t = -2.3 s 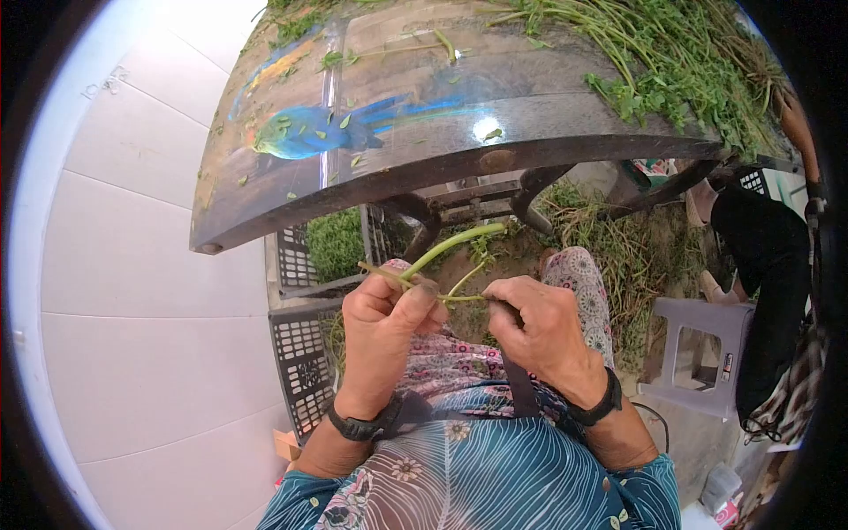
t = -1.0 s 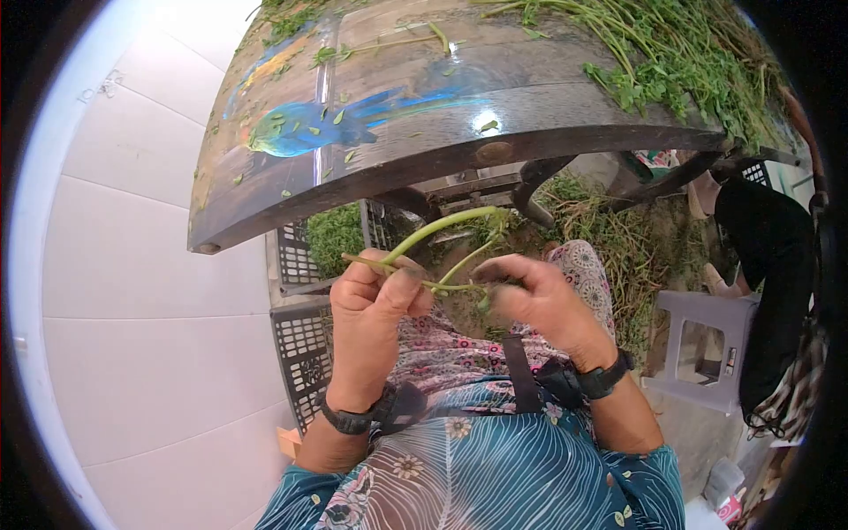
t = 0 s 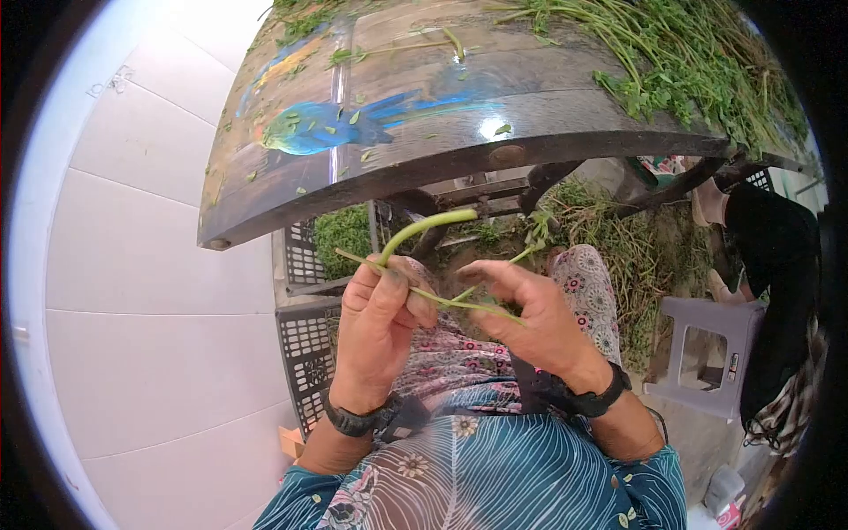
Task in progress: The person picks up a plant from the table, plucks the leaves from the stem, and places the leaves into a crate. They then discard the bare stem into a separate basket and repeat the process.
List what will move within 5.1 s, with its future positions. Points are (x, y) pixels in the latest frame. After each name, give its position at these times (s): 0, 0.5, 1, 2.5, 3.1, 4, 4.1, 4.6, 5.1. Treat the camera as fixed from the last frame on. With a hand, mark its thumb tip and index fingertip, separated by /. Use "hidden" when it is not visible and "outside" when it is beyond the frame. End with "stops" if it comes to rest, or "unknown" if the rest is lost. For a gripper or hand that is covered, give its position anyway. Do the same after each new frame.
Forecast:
thick forked green stem: (388, 252) (419, 270) (410, 246) (483, 325) (489, 321) (459, 316) (463, 319) (421, 264) (437, 267)
handful of plucked leaves: hidden hidden hidden hidden hidden hidden hidden (563, 295) (535, 306)
left hand: (390, 271)/(405, 274) (430, 285)/(441, 292) (410, 274)/(426, 279) (482, 337)/(499, 312) (471, 339)/(495, 312) (470, 329)/(481, 311) (475, 335)/(487, 319) (432, 285)/(440, 273) (452, 272)/(470, 286)
right hand: (476, 311)/(471, 275) (474, 325)/(472, 299) (520, 289)/(508, 274) (533, 272)/(520, 261) (519, 298)/(515, 269) (554, 274)/(543, 263) (538, 281)/(528, 267) (553, 263)/(537, 272) (522, 270)/(506, 271)

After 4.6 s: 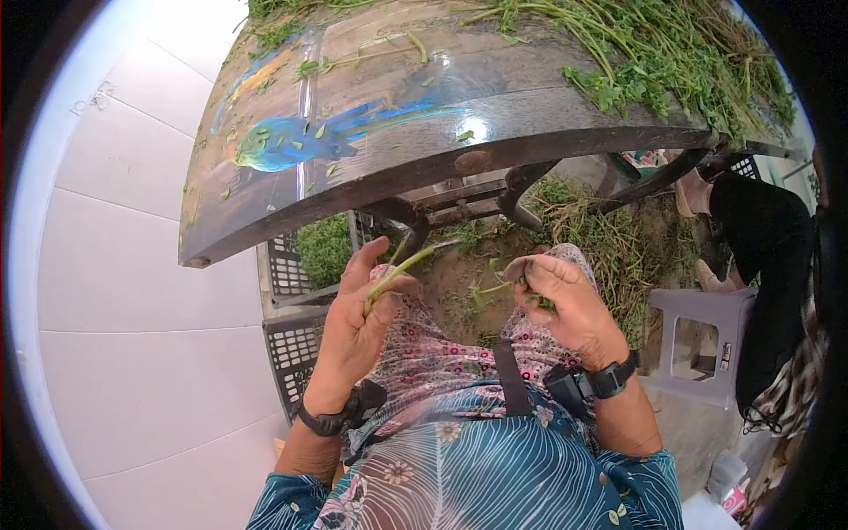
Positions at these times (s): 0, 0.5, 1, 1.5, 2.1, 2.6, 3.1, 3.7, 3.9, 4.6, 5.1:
thick forked green stem: (392, 276) (410, 278) (286, 298) (301, 349) hidden hidden hidden hidden hidden hidden hidden
thin bent stem with leafy tip: (384, 53) (384, 53) (384, 53) (384, 53) (384, 53) (384, 53) (385, 58) (410, 77) (402, 106) (406, 71) (424, 72)
handful of plucked leaves: (541, 299) (511, 313) (496, 291) (436, 293) hidden hidden hidden hidden hidden hidden hidden
left hand: (404, 296)/(414, 283) (424, 283)/(444, 294) (287, 305)/(303, 315) (318, 367)/(320, 358) (330, 349)/(334, 336) (322, 206)/(329, 178) (387, 131)/(391, 116) (346, 96)/(364, 84) (329, 89)/(351, 81) (337, 92)/(346, 85) (360, 102)/(363, 103)
right hand: (529, 267)/(512, 277) (496, 277)/(480, 278) (490, 258)/(482, 265) (430, 261)/(422, 270) (412, 264)/(403, 261) (593, 58)/(572, 59) (419, 42)/(424, 34) (369, 99)/(372, 96) (362, 153)/(355, 153) (349, 105)/(351, 101) (385, 55)/(381, 45)

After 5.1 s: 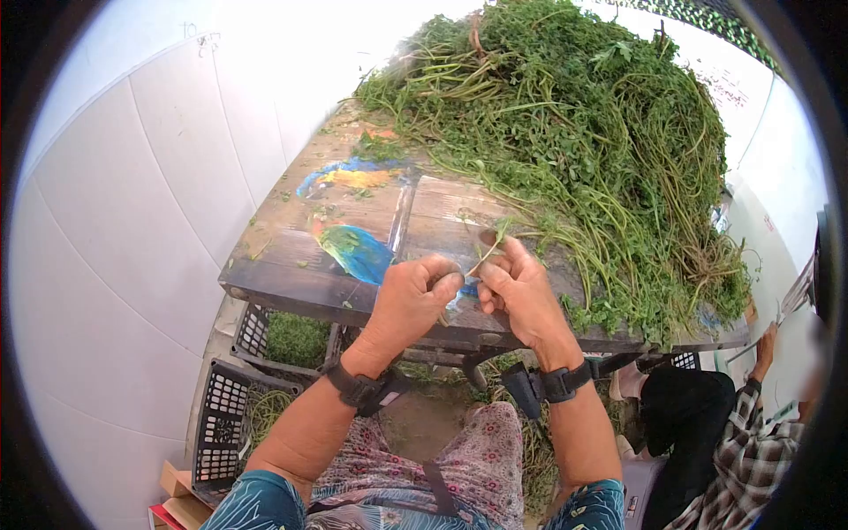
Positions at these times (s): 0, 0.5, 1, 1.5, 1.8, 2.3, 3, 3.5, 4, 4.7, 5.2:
thin bent stem with leafy tip: (480, 262) (479, 265) (482, 262) (486, 275) (488, 275) (490, 294) (440, 282) (257, 403) hidden hidden hidden
handful of plucked leaves: hidden hidden hidden hidden hidden (542, 281) (497, 394) (441, 418) (328, 345) hidden hidden
left hand: (455, 279)/(451, 277) (454, 277)/(452, 278) (455, 279)/(451, 281) (461, 289)/(457, 286) (460, 289)/(456, 287) (461, 296)/(459, 295) (403, 301)/(407, 310) (246, 410)/(244, 405) (274, 414)/(279, 409) (416, 331)/(428, 326) (452, 294)/(457, 292)
right hand: (485, 263)/(479, 247) (487, 269)/(485, 270) (506, 261)/(501, 260) (513, 252)/(516, 259) (525, 243)/(523, 244) (547, 287)/(546, 280) (494, 401)/(488, 394) (442, 424)/(436, 414) (342, 348)/(338, 344) (603, 260)/(594, 257) (609, 202)/(605, 197)

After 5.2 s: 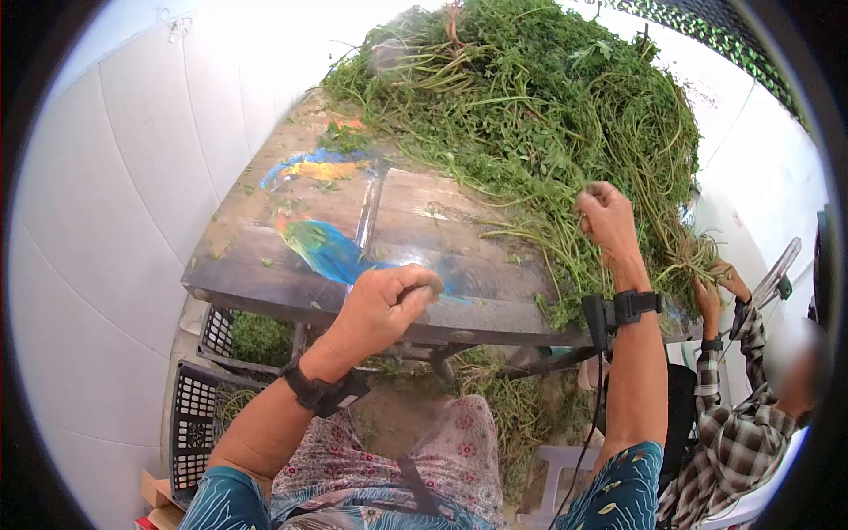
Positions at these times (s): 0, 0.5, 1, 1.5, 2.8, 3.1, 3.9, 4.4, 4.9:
small leafy sprig: (580, 199) (575, 202) (463, 265) (428, 287) (386, 310) (375, 318) (384, 358) (381, 357) (376, 328)
left hand: (426, 292)/(430, 290) (426, 292)/(428, 289) (428, 283)/(435, 282) (420, 267)/(424, 272) (412, 266)/(422, 279) (416, 271)/(424, 285) (431, 286)/(426, 295) (432, 288)/(428, 298) (400, 243)/(407, 261)
right hand: (583, 199)/(579, 194) (572, 188)/(565, 184) (483, 294)/(483, 272) (447, 324)/(448, 305) (444, 266)/(446, 254) (472, 235)/(463, 229) (451, 283)/(451, 274) (456, 284)/(456, 276) (509, 273)/(497, 262)

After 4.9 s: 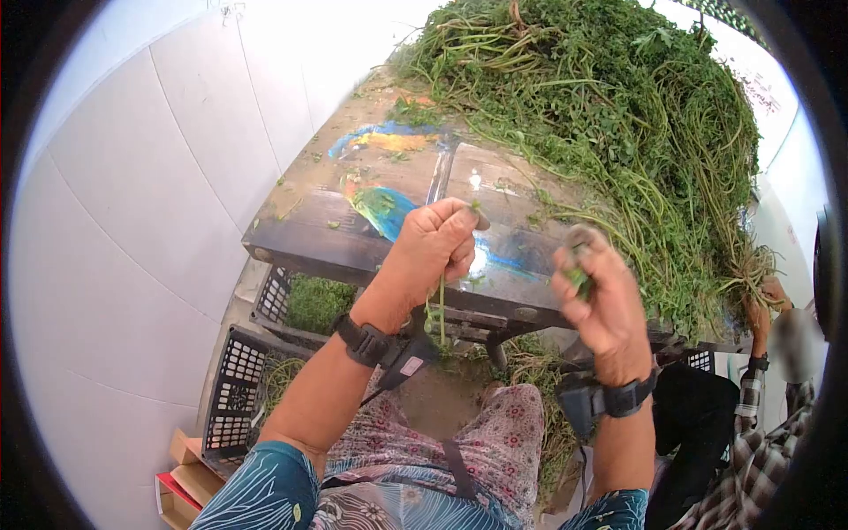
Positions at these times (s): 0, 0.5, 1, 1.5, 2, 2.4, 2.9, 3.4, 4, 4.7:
small leafy sprig: (441, 294) (442, 294) (438, 308) (454, 295) (464, 287) (450, 301) (413, 298) hidden hidden hidden
handful of plucked leaves: (576, 278) (482, 281) (497, 337) (487, 312) (501, 309) (512, 306) (499, 397) (465, 392) hidden hidden
left hand: (473, 209)/(478, 229) (470, 209)/(479, 225) (480, 216)/(489, 239) (484, 212)/(491, 227) (483, 214)/(489, 228) (475, 206)/(485, 222) (402, 281)/(411, 303) (276, 389)/(275, 377) (356, 355)/(368, 351) (523, 248)/(529, 251)
right hand: (580, 248)/(569, 237) (468, 283)/(463, 283) (482, 313)/(470, 311) (458, 311)/(459, 304) (460, 298)/(463, 285) (521, 290)/(515, 291) (502, 371)/(494, 370) (470, 381)/(463, 378) (435, 359)/(421, 358) (624, 239)/(622, 232)

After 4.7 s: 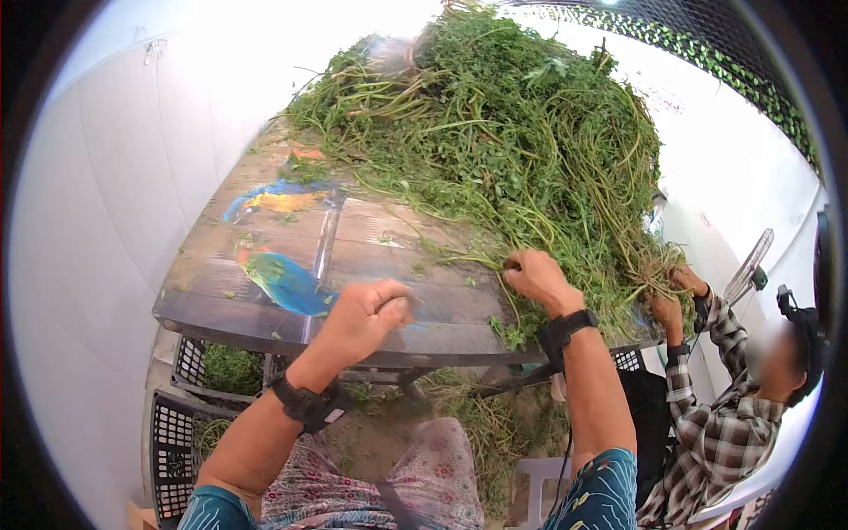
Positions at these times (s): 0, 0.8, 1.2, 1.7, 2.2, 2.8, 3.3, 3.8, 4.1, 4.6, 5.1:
bunch of long leafy stalks: (506, 265) (521, 196) (536, 201) (592, 192) (523, 359) (311, 416) (314, 425) (340, 446) (341, 444) (339, 427) (330, 426)
left hand: (404, 304)/(412, 304) (402, 303)/(409, 304) (402, 304)/(408, 304) (401, 302)/(407, 303) (410, 354)/(416, 319) (264, 369)/(285, 371) (323, 407)/(332, 404) (382, 450)/(391, 440) (383, 448)/(392, 438) (374, 427)/(382, 420) (361, 423)/(370, 414)
right hand: (513, 274)/(511, 266) (517, 196)/(515, 206) (532, 189)/(526, 192) (605, 161)/(583, 169) (518, 348)/(495, 353) (372, 471)/(370, 457) (453, 451)/(450, 434) (424, 459)/(419, 449) (438, 438)/(434, 433) (414, 443)/(402, 434) (384, 442)/(372, 432)

